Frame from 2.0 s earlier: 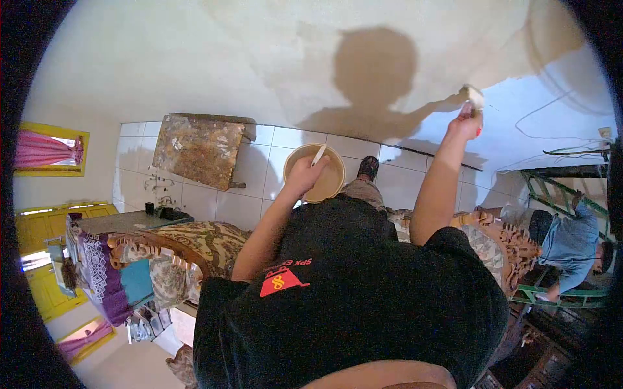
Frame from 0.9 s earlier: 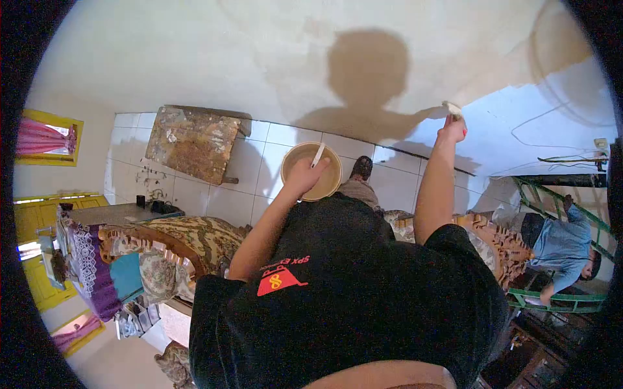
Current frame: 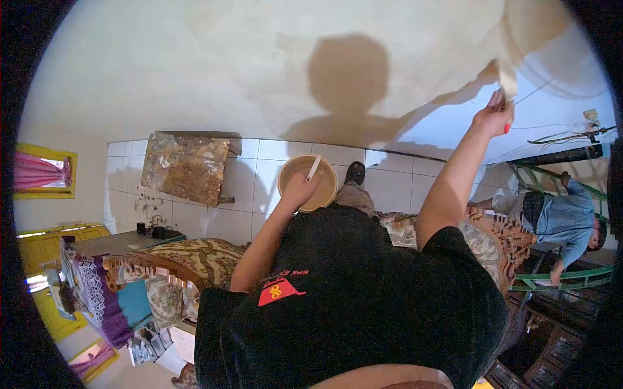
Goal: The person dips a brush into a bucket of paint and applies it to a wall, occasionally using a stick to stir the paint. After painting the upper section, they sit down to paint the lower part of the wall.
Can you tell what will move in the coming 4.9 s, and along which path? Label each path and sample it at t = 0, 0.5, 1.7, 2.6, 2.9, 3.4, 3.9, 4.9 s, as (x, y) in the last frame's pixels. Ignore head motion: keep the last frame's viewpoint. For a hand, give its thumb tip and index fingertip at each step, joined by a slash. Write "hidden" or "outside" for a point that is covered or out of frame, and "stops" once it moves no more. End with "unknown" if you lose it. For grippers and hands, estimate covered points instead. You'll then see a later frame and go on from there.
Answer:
paintbrush with red-tipped handle: (508, 91) (468, 107) (462, 111) (451, 119) (510, 86) (473, 97) (467, 97) (443, 108)
left hand: (323, 173)/(315, 182) (323, 170)/(315, 178) (327, 170)/(319, 176) (328, 171)/(321, 174) (329, 172)/(321, 178) (329, 172)/(319, 183) (324, 176)/(315, 186) (313, 183)/(304, 192)
right hand: (506, 104)/(503, 95) (474, 109)/(471, 104) (467, 119)/(465, 115) (455, 121)/(454, 117) (509, 98)/(506, 89) (479, 98)/(478, 98) (471, 105)/(473, 105) (449, 109)/(446, 109)

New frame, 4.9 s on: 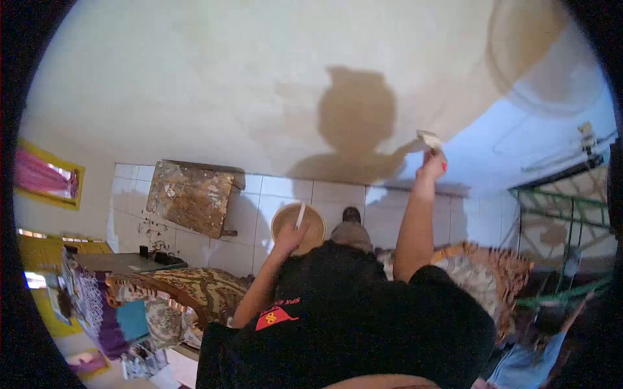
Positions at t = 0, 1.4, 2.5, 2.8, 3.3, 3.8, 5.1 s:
paintbrush with red-tipped handle: (434, 147) (481, 114) (479, 114) (479, 114) (553, 45) (484, 109) hidden
right hand: (440, 147)/(437, 147) (491, 119)/(489, 114) (543, 72)/(548, 68) (490, 121)/(487, 104) (555, 66)/(555, 52) (496, 122)/(492, 109) unknown

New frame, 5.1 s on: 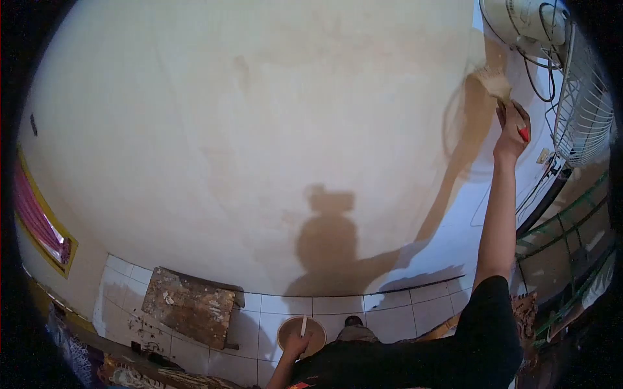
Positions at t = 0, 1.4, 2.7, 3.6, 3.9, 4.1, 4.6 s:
paintbrush with red-tipped handle: (505, 102) (427, 233) (446, 206) (409, 258) (425, 243) stops
tan paint bucket with white handle: (302, 336) (306, 333) (325, 315) stops
left hand: (310, 331)/(306, 334) (316, 332)/(310, 337) (334, 315)/(324, 324) stops
right hand: (510, 106)/(512, 103) (432, 233)/(431, 234) (450, 215)/(453, 216) (413, 258)/(412, 256) (428, 245)/(427, 243) (430, 248)/(429, 246) (431, 241)/(428, 238)

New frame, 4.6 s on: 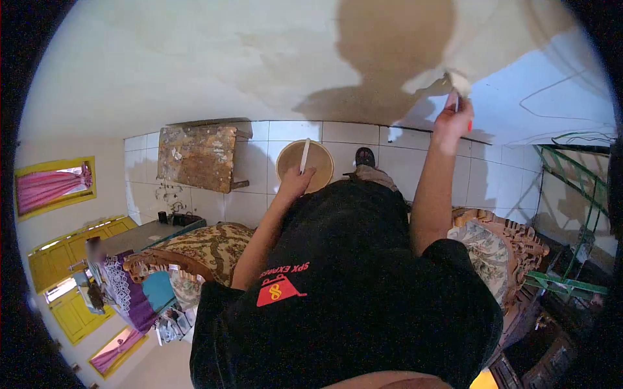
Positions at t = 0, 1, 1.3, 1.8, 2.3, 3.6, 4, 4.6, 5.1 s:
paintbrush with red-tipped handle: (461, 92) (544, 80) (473, 98) hidden (502, 67) (534, 50) hidden (446, 116) (398, 146)
tan paint bucket with white handle: (305, 166) (303, 181) (295, 191) (281, 193) (280, 185) (318, 157) (316, 162) (307, 175) (293, 180)
left hand: (316, 168)/(308, 175) (314, 182)/(306, 184) (303, 191)/(298, 185) (293, 192)/(289, 191) (292, 186)/(289, 189) (328, 154)/(320, 168) (328, 156)/(319, 170) (319, 169)/(311, 178) (300, 167)/(300, 161)
right hand: (468, 100)/(466, 94) (541, 95)/(538, 84) (479, 105)/(482, 110) unknown

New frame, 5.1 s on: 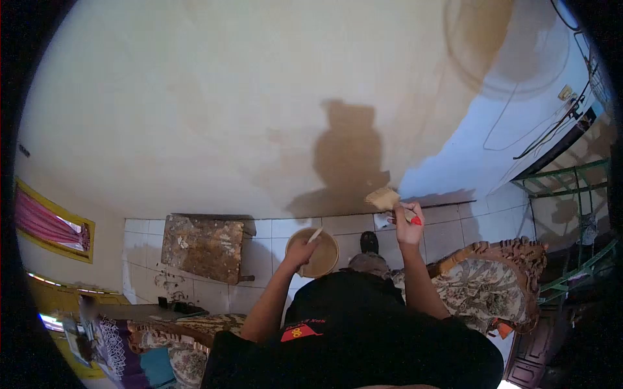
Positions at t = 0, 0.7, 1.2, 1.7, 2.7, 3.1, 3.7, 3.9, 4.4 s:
paintbrush with red-tipped handle: (394, 204) (355, 229) (337, 242) (332, 248) (340, 242) (345, 240) stops
tan paint bucket with white handle: (311, 253) (313, 230) (325, 240) (321, 242) (324, 241) (321, 243) (320, 244) stops
left hand: (318, 240)/(316, 237) (321, 207)/(322, 220) (335, 216)/(336, 222) (339, 219)/(333, 235) (338, 219)/(337, 227) (326, 221)/(326, 230) (326, 219)/(322, 236) (328, 219)/(324, 237) (325, 223)/(327, 234)
right hand: (399, 204)/(402, 209) (363, 225)/(365, 224) (334, 245)/(332, 235) (328, 248)/(321, 231) (339, 242)/(338, 233) (346, 239)/(351, 238) (354, 237)/(358, 236) stops

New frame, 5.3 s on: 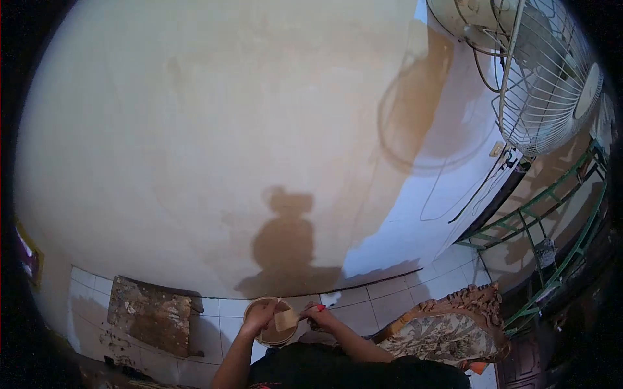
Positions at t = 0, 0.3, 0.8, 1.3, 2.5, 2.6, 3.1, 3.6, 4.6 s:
paintbrush with red-tipped handle: (296, 317) (295, 315) (291, 317) (289, 324) (302, 323) (302, 323) (290, 320) (297, 313) (278, 322)
tan paint bucket with white handle: (272, 322) (269, 321) (267, 324) (266, 330) (278, 325) (278, 325) (266, 321) (273, 311) (254, 312)
left hand: (275, 299)/(276, 314) (266, 299)/(271, 312) (261, 302)/(261, 315) (260, 308)/(262, 320) (281, 313)/(280, 327) (281, 313)/(280, 327) (272, 309)/(270, 319) (278, 298)/(276, 305) (270, 307)/(265, 313)
right hand: (303, 313)/(306, 312) (303, 313)/(305, 312) (298, 314)/(300, 314) (294, 320)/(298, 320) (304, 322)/(307, 321) (303, 322)/(306, 321) (292, 320)/(296, 319) (300, 312)/(303, 312) (280, 321)/(283, 320)

